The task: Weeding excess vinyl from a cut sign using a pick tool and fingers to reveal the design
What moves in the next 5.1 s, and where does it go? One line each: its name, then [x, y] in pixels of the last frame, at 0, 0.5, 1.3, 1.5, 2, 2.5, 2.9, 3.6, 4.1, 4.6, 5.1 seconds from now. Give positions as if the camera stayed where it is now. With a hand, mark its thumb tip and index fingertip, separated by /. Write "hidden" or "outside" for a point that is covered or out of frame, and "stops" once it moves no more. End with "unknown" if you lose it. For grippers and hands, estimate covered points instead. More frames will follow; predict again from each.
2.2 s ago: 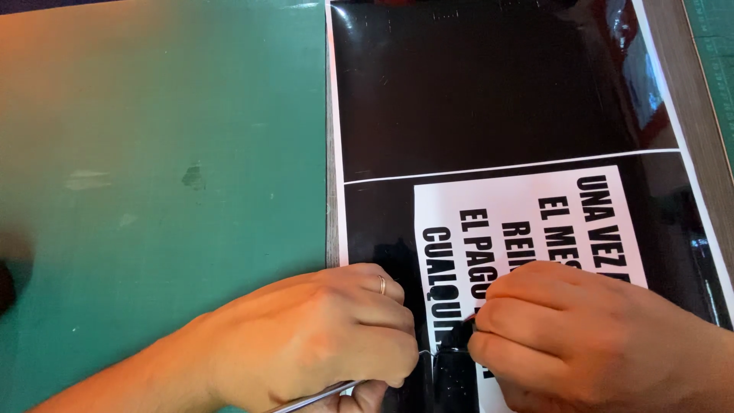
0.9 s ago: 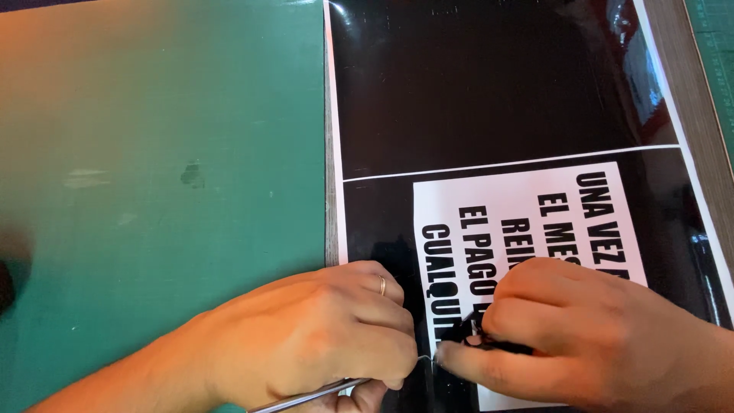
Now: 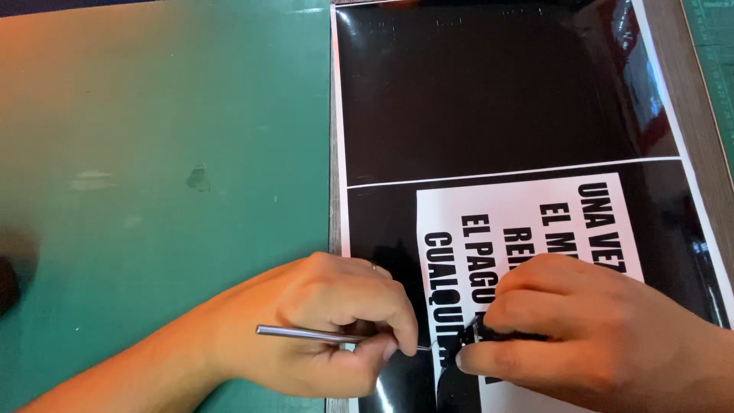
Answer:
metal weeding pick: [342, 338] [345, 356] [356, 343] [363, 346] [360, 314] [379, 349] [376, 348] [377, 351] [375, 354] [375, 356] [358, 358]
strip of excess black vinyl: [459, 346] [461, 356] [460, 348] [461, 349] [461, 367] stops
left hand: [378, 341]/[407, 354] [382, 353]/[395, 368] [413, 338]/[418, 346] [421, 349]/[426, 359] [407, 317]/[418, 320] [436, 346]/[418, 361] [424, 341]/[401, 359] [426, 346]/[400, 362] [420, 347]/[403, 365] [424, 347]/[399, 358] [406, 340]/[401, 352]
right hand: [499, 363]/[472, 358] [499, 353]/[470, 324] [509, 363]/[489, 347] [510, 362]/[488, 349] [515, 390]/[499, 383] [514, 383]/[500, 374] [511, 384]/[494, 369] [497, 357]/[503, 353] [493, 355]/[501, 350] [497, 356]/[506, 355] [501, 355]/[518, 368]

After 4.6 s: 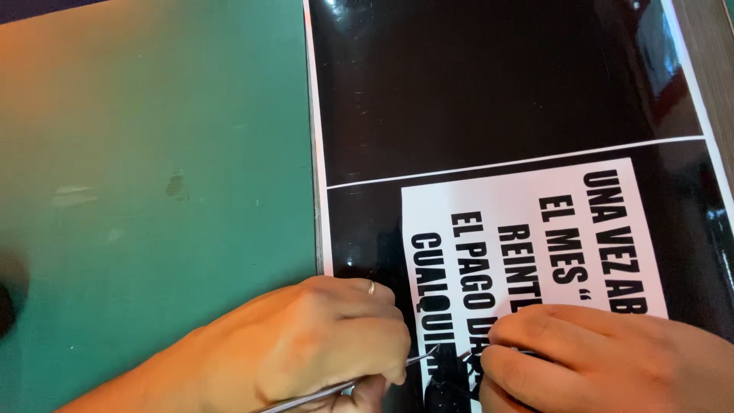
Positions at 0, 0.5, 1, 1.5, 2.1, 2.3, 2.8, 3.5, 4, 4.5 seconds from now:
metal weeding pick: [342, 387] [329, 385] [331, 386] [333, 391] [331, 379] [334, 371] [341, 382] [344, 377] [343, 385] [340, 380]
strip of excess black vinyl: [451, 374] [451, 376] [451, 378] [454, 378] [449, 392] [449, 390] [449, 394] [450, 386] stops
left hand: [395, 378]/[371, 386] [384, 362]/[376, 378] [389, 361]/[382, 378] [392, 384]/[377, 390] [381, 361]/[386, 380] [382, 355]/[392, 376] [392, 387]/[401, 395] [402, 362]/[392, 380] [402, 366]/[391, 380] [384, 347]/[385, 370]
right hand: [490, 370]/[500, 368] [494, 371]/[513, 383] [505, 375]/[502, 384] [495, 384]/[506, 387] [481, 389]/[457, 357] [482, 398]/[458, 363] [489, 377]/[468, 373] [491, 372]/[473, 372] [493, 374]/[474, 372] [499, 380]/[473, 373]

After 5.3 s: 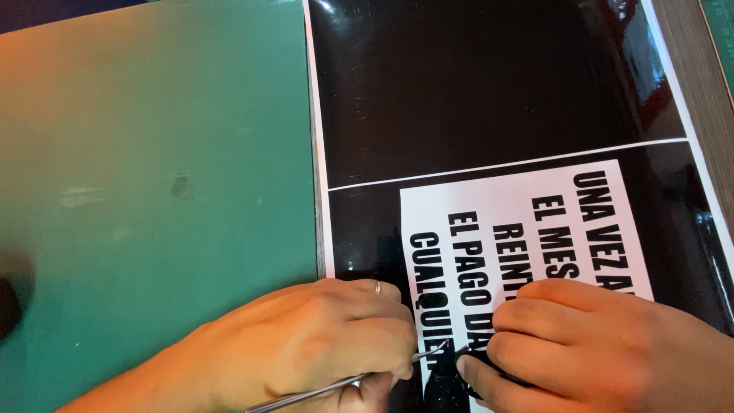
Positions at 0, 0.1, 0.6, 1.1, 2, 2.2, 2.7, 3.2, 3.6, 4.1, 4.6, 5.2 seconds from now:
metal weeding pick: [344, 382] [346, 382] [347, 382] [347, 378] [346, 373] [344, 372] [360, 373] [322, 374] [324, 376] [324, 377] [323, 375] [331, 355]
strip of excess black vinyl: [447, 381] [447, 381] [449, 382] [451, 386] [452, 388] [451, 388] [455, 384] [453, 380] [450, 380] [456, 385] [456, 388] outside
left hand: [405, 366]/[383, 376] [405, 362]/[380, 377] [400, 365]/[386, 380] [395, 357]/[396, 371] [382, 353]/[387, 370] [376, 353]/[388, 373] [411, 380]/[420, 383] [355, 371]/[366, 387] [348, 377]/[368, 395] [351, 379]/[371, 395] [344, 377]/[365, 395] [340, 365]/[370, 382]
right hand: [502, 377]/[471, 368] [499, 377]/[471, 369] [502, 372]/[475, 369] [505, 376]/[477, 369] [504, 377]/[466, 361] [483, 379]/[457, 351] [505, 379]/[489, 372] [495, 395]/[502, 388] [491, 379]/[493, 391] [520, 388]/[510, 388] [530, 388]/[527, 400] outside

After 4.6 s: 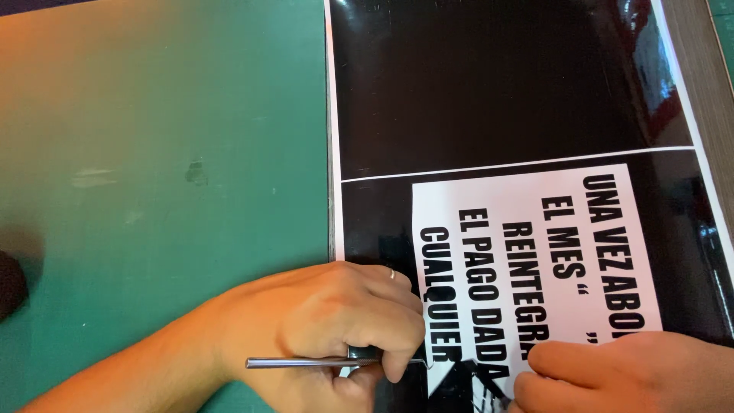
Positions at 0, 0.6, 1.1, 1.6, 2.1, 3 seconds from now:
metal weeding pick: [338, 361] [345, 343] [347, 405] outside outside [330, 387]
strip of excess black vinyl: [461, 384] outside outside outside [487, 409] [411, 401]
left hand: [358, 365]/[380, 382] [354, 353]/[384, 371] outside outside outside outside/[335, 402]
right hand: [535, 386]/[531, 398] outside outside outside outside/[464, 394] outside/[473, 400]

